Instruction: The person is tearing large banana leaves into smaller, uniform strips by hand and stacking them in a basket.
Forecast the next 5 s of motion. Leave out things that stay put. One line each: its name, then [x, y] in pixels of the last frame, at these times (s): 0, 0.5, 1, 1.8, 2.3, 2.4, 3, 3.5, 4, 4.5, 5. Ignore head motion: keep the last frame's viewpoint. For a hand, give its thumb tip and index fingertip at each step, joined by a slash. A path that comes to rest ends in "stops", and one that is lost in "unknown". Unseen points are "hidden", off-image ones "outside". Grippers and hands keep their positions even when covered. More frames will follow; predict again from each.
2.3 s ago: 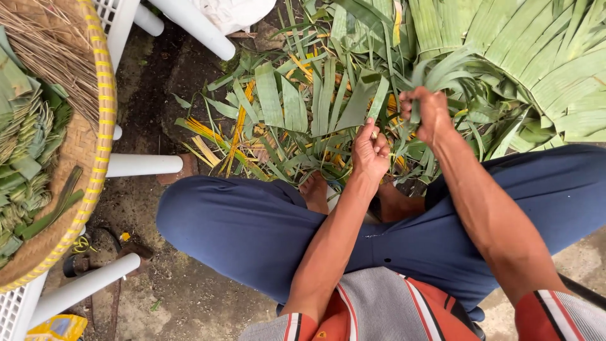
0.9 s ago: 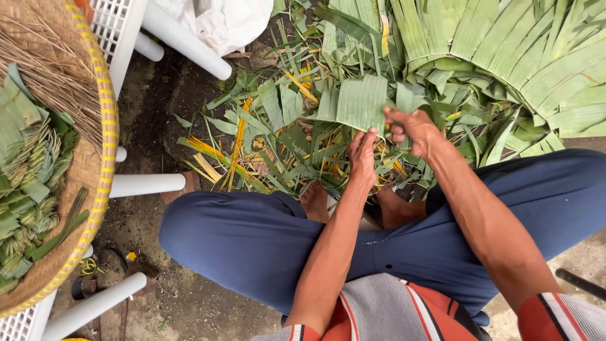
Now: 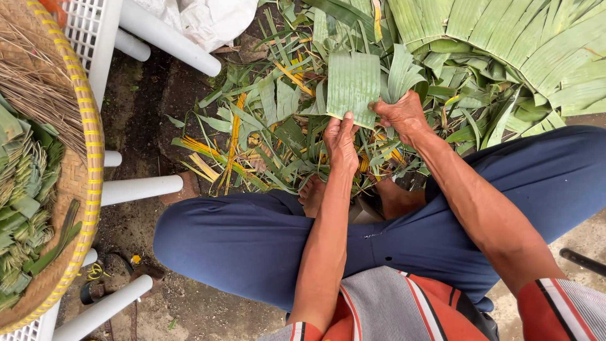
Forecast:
banana leaf section: [353, 88] [349, 85] [352, 80] [330, 97] [336, 98] [338, 97] [317, 103] [321, 105] [345, 101] stops
bundle of banana leaf strips: [401, 76] [398, 75] [431, 37] [388, 98] [395, 72] [396, 71] [412, 76] [368, 109] [382, 92] stops
left hand: [351, 116]/[343, 105] [346, 116]/[343, 106] [336, 117]/[336, 103] [325, 115]/[326, 106] [339, 113]/[346, 114] [340, 113]/[347, 116] [324, 122]/[331, 126] [329, 125]/[326, 122] [352, 125]/[348, 122] [345, 119]/[344, 119] [347, 119]/[345, 120]
right hand: [372, 107]/[377, 100] [369, 105]/[371, 103] [407, 47]/[418, 41] [372, 98]/[370, 104] [369, 97]/[375, 96] [370, 89]/[377, 90] [383, 93]/[378, 93] [368, 103]/[363, 111] [358, 110]/[365, 119] [362, 115]/[368, 119] [361, 116]/[364, 112]

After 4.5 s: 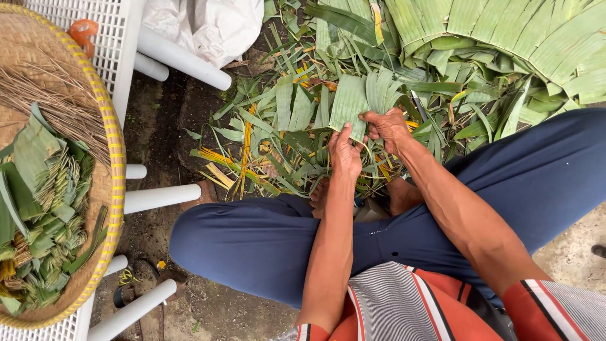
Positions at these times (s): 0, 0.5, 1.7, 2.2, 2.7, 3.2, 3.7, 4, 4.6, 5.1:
banana leaf section: [349, 105] [350, 107] [332, 109] [349, 103] [351, 106] [359, 102] [361, 105] [363, 99] [336, 109] [352, 107]
bundle of banana leaf strips: [383, 92] [382, 93] [414, 79] [457, 54] [401, 84] [392, 84] [394, 85] [395, 81] [590, 31] [388, 89]
left hand: [348, 123]/[347, 122] [350, 123]/[349, 124] [331, 119]/[335, 120] [348, 122]/[354, 128] [363, 119]/[359, 116] [363, 119]/[362, 115] [356, 120]/[359, 116] [356, 120]/[359, 117] [329, 123]/[333, 120] [348, 118]/[353, 119]
right hand: [364, 118]/[370, 121] [363, 119]/[366, 115] [386, 88]/[385, 99] [431, 58]/[434, 63] [389, 100]/[392, 97] [370, 110]/[376, 102] [371, 113]/[376, 106] [367, 111]/[374, 111] [571, 14]/[560, 14] [370, 104]/[378, 112]

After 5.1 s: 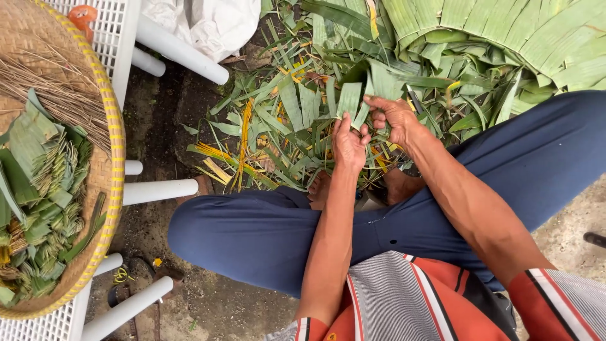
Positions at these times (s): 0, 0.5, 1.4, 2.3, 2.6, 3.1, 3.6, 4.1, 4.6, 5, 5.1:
banana leaf section: [349, 101] [343, 98] [355, 94] [359, 95] [361, 101] [328, 112] [357, 107] [351, 108] [357, 103] [360, 116] [360, 114]
bundle of banana leaf strips: [384, 83] [457, 53] [387, 82] [389, 80] [421, 53] [433, 73] [394, 88] [434, 63] [392, 85] [438, 48] [450, 34]
left hand: [345, 112]/[350, 113] [337, 113]/[341, 121] [347, 113]/[349, 127] [351, 114]/[353, 108] [350, 114]/[357, 114] [320, 120]/[327, 114] [339, 119]/[349, 115] [341, 117]/[352, 117] [351, 110]/[357, 122] [354, 123]/[371, 124] [352, 124]/[367, 122]
right hand: [367, 97]/[374, 106] [439, 50]/[434, 55] [362, 105]/[365, 98] [362, 106]/[366, 111] [407, 61]/[409, 61] [412, 82]/[411, 83] [363, 101]/[370, 104] [414, 65]/[405, 69] [374, 97]/[375, 105] [416, 52]/[416, 53] [428, 36]/[427, 39]

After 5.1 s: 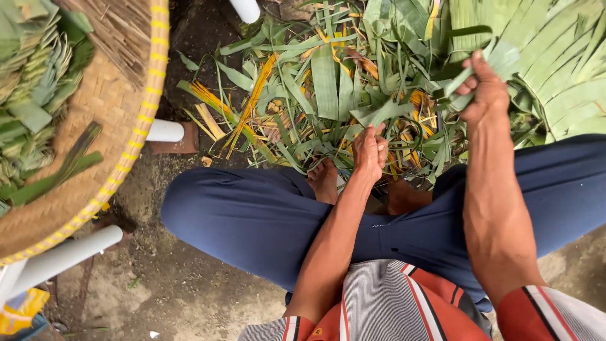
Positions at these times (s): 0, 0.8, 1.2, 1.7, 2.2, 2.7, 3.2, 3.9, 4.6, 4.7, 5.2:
banana leaf section: [381, 114] [385, 98] [379, 100] [372, 103] [394, 101] [379, 99] [374, 88] [381, 107] [383, 101] [383, 99] [386, 97]
bundle of banana leaf strips: [497, 61] [433, 90] [432, 99] [432, 96] [426, 91] [460, 86] [458, 80] [420, 88] [420, 95] stops
left hand: [371, 123]/[384, 124] [396, 120]/[392, 109] [380, 121]/[375, 112] [356, 117]/[366, 117] [371, 114]/[376, 124] [356, 114]/[362, 119] [359, 110]/[366, 108] [366, 115]/[367, 115] [367, 111]/[366, 112] [370, 113]/[368, 113] [374, 114]/[371, 115]
right hand: [475, 56]/[472, 58] [414, 88]/[412, 96] [414, 96]/[404, 107] [401, 99]/[396, 101] [391, 109]/[396, 111] [434, 88]/[439, 89] [421, 102]/[422, 97] [394, 114]/[398, 102] [387, 113]/[392, 112] [388, 112]/[392, 111] [392, 113]/[394, 111]

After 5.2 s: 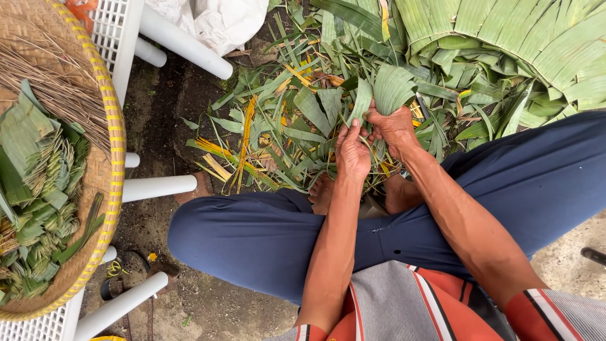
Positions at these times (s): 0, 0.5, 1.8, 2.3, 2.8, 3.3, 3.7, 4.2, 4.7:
banana leaf section: [361, 100] [363, 100] [353, 119] [356, 116] [360, 103] [358, 104] [357, 108] [361, 115] [361, 115]
bundle of banana leaf strips: [393, 89] [399, 85] [382, 91] [485, 57] [422, 89] [431, 81] [430, 83] [418, 87] [405, 92]
left hand: [355, 118]/[354, 120] [359, 118]/[359, 125] [340, 128]/[357, 134] [340, 142]/[344, 139] [355, 126]/[349, 121] [357, 124]/[351, 118] [360, 122]/[352, 118] [370, 127]/[354, 117] [371, 125]/[358, 117]
right hand: [367, 115]/[369, 112] [365, 112]/[369, 114] [358, 114]/[368, 132] [460, 58]/[454, 60] [401, 96]/[396, 97] [410, 90]/[413, 87] [401, 93]/[406, 94] [399, 89]/[398, 99] [384, 104]/[391, 101]

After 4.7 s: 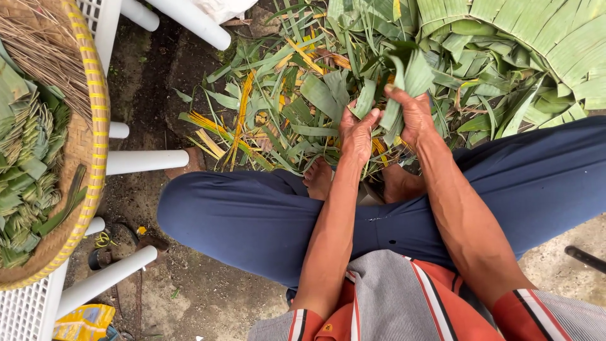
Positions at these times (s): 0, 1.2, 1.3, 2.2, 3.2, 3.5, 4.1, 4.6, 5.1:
banana leaf section: [365, 99] [369, 85] [362, 87] [367, 75] [336, 89] [354, 106] [366, 93] [366, 93] [375, 98]
bundle of banana leaf strips: [413, 76] [401, 78] [394, 77] [400, 72] [419, 70] [489, 52] [461, 64] [469, 68] [483, 67]
left hand: [374, 109]/[361, 100] [360, 101]/[357, 101] [359, 98]/[357, 99] [365, 107]/[365, 103] [352, 110]/[354, 107] [323, 110]/[326, 111] [401, 113]/[401, 88] [408, 112]/[413, 106] [373, 116]/[367, 130]
right hand: [389, 87]/[397, 86] [377, 111]/[381, 96] [373, 116]/[376, 99] [379, 104]/[384, 93] [401, 105]/[399, 76] [482, 89]/[472, 41] [448, 94]/[435, 54] [452, 91]/[442, 54] [466, 88]/[458, 51]

